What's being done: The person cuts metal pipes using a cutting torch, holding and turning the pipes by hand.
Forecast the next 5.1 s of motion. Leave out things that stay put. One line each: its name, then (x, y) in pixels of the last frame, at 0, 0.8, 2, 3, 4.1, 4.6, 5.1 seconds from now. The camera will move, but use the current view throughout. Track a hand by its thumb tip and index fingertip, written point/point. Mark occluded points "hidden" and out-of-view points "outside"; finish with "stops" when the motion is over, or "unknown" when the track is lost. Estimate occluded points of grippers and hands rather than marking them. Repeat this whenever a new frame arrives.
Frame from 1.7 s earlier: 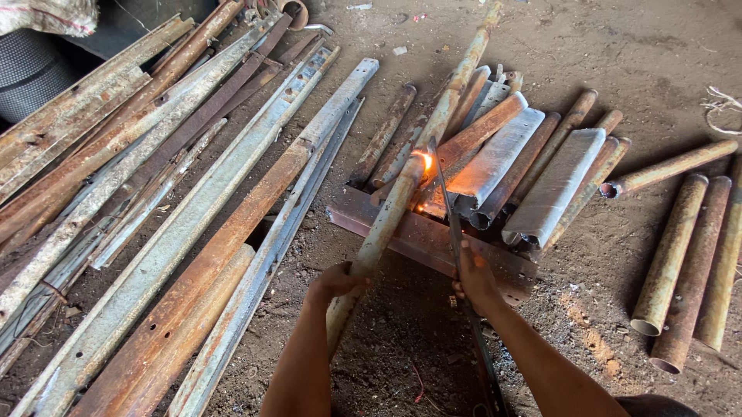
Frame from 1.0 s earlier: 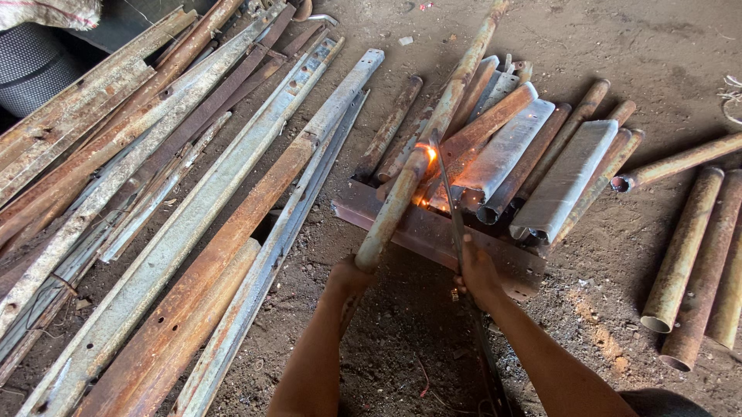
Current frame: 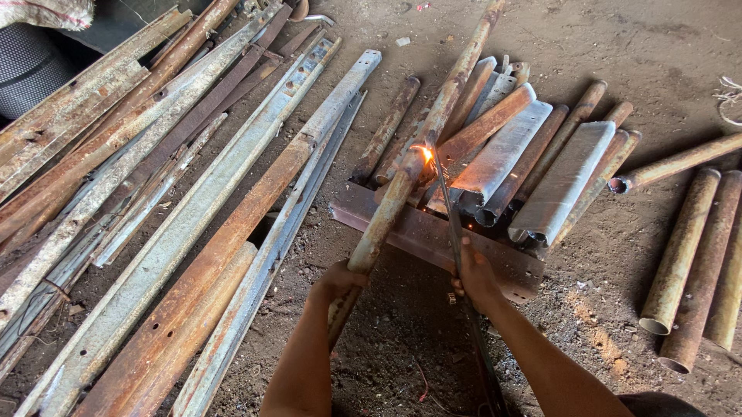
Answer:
long rusty pipe: (405, 180) (404, 179) (392, 200) (382, 206) (376, 214) (369, 235) (359, 241)
left hand: (367, 284)/(363, 265) (364, 286)/(360, 269) (362, 286)/(357, 270) (360, 283)/(348, 262) (357, 284)/(353, 267) (356, 284)/(355, 272) (349, 308)/(338, 288)

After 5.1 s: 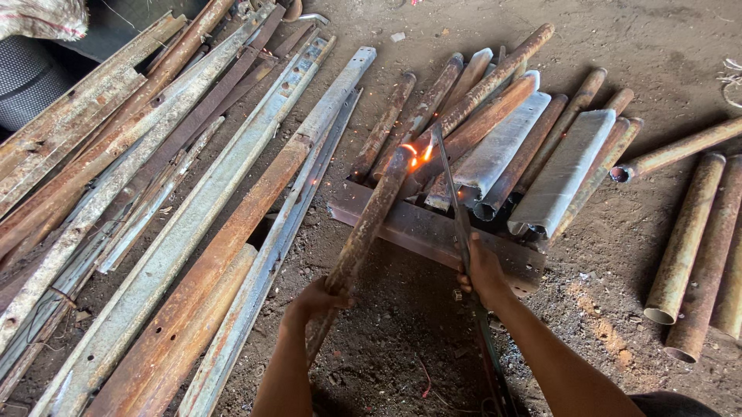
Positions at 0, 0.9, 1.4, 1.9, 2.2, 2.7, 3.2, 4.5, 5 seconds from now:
cutting torch: (464, 228) (482, 220) (480, 220) (490, 231) (491, 232) (493, 236) (494, 236) (491, 238) (487, 239)
long rusty pipe: (362, 239) (381, 195) (414, 211) (413, 206) (435, 164) (429, 201) (438, 189) (441, 197) (436, 203)
left hand: (353, 305)/(342, 285) (379, 231)/(358, 219) (384, 310)/(364, 299) (385, 311)/(371, 294) (415, 241)/(393, 220) (395, 326)/(381, 306) (419, 263)/(400, 241) (406, 317)/(378, 294) (401, 316)/(381, 301)
right hand: (475, 234)/(455, 251) (493, 234)/(479, 260) (492, 230)/(470, 245) (505, 242)/(489, 272) (506, 239)/(492, 270) (507, 239)/(487, 262) (507, 240)/(492, 273) (503, 240)/(490, 268) (501, 243)/(486, 265)

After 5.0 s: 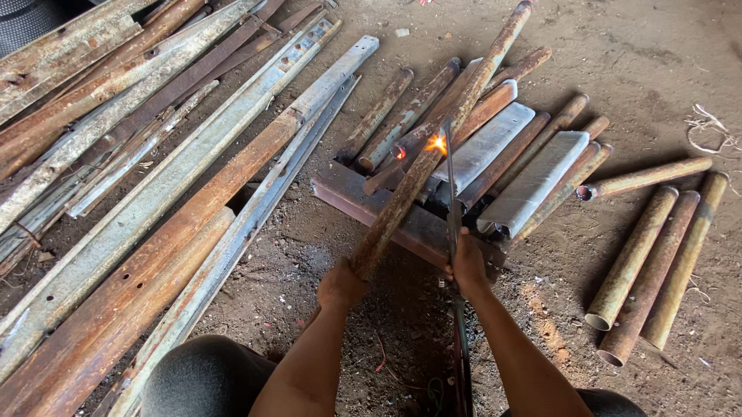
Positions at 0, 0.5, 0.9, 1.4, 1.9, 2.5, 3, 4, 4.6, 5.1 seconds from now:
left hand: (366, 284)/(350, 269) (366, 284)/(350, 268) (368, 284)/(350, 267) (367, 284)/(350, 268) (365, 284)/(350, 268) (366, 284)/(351, 249) (371, 280)/(367, 239) stops

